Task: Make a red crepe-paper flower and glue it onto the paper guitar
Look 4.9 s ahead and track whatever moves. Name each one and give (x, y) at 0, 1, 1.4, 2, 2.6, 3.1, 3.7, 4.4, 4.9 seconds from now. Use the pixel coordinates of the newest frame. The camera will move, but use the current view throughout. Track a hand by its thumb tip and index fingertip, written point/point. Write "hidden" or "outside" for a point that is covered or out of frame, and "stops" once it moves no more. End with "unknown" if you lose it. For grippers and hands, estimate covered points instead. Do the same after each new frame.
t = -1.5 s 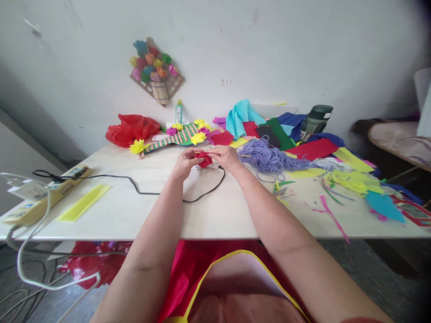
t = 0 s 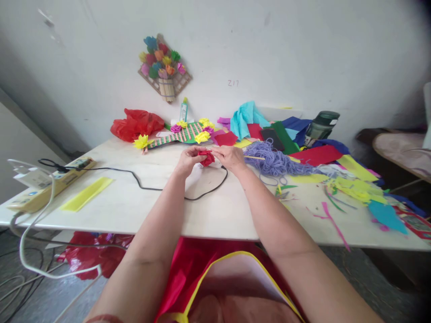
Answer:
white hot glue gun: (197, 171) (197, 171) (209, 164) (220, 153) (231, 142) (228, 145) stops
thin wooden stick: (239, 156) (252, 170) (254, 173) (254, 173) hidden hidden hidden hidden hidden
left hand: (208, 157)/(205, 150) (202, 153)/(198, 146) (199, 152)/(196, 146) stops
right hand: (212, 152)/(210, 149) (228, 160)/(226, 161) (211, 166)/(210, 158) (225, 159)/(224, 156) (223, 151)/(229, 155) (222, 156)/(228, 160) (220, 157)/(228, 159) stops

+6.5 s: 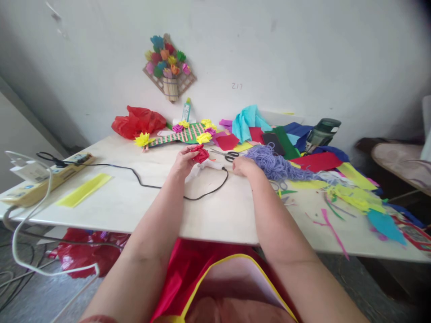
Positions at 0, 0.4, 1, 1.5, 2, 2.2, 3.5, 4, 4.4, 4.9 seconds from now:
thin wooden stick: (246, 170) (237, 157) (238, 157) (237, 156) (238, 156) (238, 157) (239, 153) stops
left hand: (200, 152)/(196, 147) (199, 153)/(198, 147) (201, 155)/(200, 149) (202, 155)/(200, 150) (202, 156)/(201, 150) (204, 157)/(202, 150) (205, 158)/(203, 150) (205, 158)/(205, 151) (205, 158)/(204, 151) (203, 156)/(201, 149)
right hand: (235, 173)/(233, 172) (233, 156)/(229, 156) (222, 152)/(220, 154) (221, 152)/(219, 153) (220, 153)/(219, 154) (220, 153)/(219, 154) (220, 154)/(219, 156) (221, 152)/(220, 157) (222, 152)/(221, 156) (226, 151)/(223, 154)

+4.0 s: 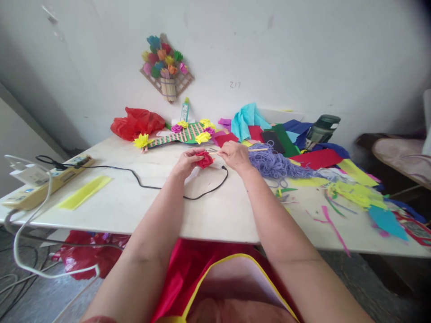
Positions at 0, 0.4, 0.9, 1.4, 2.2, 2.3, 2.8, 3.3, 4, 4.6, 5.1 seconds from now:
thin wooden stick: (238, 152) (237, 151) (241, 152) (242, 143) (231, 148) (231, 148) (231, 148) (232, 152) (235, 156) stops
left hand: (204, 158)/(204, 150) (204, 157)/(203, 150) (202, 155)/(200, 149) (201, 155)/(198, 143) (203, 155)/(197, 143) (203, 155)/(197, 144) (208, 157)/(203, 145) (207, 160)/(206, 147) (208, 161)/(207, 151) stops
right hand: (219, 152)/(219, 156) (221, 151)/(220, 155) (225, 150)/(222, 153) (237, 139)/(236, 143) (227, 144)/(229, 152) (228, 144)/(229, 151) (225, 146)/(227, 150) (220, 149)/(221, 152) (220, 154)/(222, 158) stops

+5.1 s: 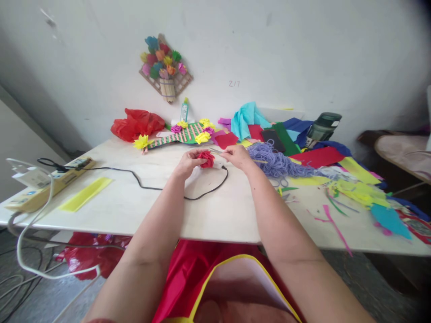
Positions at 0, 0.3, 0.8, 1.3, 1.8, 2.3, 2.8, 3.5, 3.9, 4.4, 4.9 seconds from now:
thin wooden stick: (236, 155) (236, 155) (237, 156) (237, 157) (239, 156) (227, 157) stops
right hand: (219, 154)/(221, 158) (220, 154)/(221, 158) (219, 154)/(221, 158) (218, 155)/(220, 159) (219, 156)/(220, 157) (219, 159)/(209, 154) (220, 157)/(211, 151) (218, 158)/(208, 153) stops

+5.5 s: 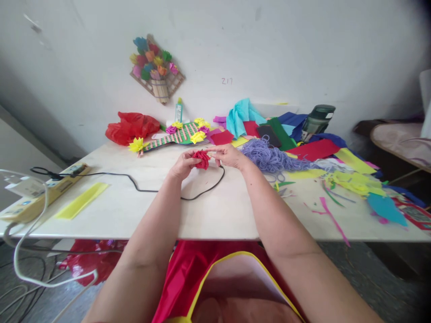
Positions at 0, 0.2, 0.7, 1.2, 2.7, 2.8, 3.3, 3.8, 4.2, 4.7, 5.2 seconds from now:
thin wooden stick: (222, 153) (222, 152) (222, 153) (223, 153) (234, 155) (234, 154) (235, 152) stops
right hand: (210, 156)/(202, 151) (210, 156)/(201, 152) (210, 156)/(204, 152) (211, 155)/(201, 149) (213, 154)/(211, 155) (212, 154)/(211, 155) (211, 151)/(212, 153) (211, 152)/(215, 160) (212, 152)/(212, 157) (212, 153)/(211, 153) (212, 151)/(211, 152)

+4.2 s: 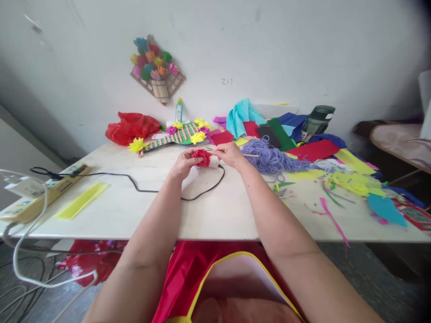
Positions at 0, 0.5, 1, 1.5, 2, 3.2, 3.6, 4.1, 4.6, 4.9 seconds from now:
right hand: (212, 152)/(212, 157) (212, 153)/(211, 153) (212, 152)/(211, 153) (211, 152)/(211, 153) (213, 152)/(214, 157) (210, 153)/(206, 153) stops

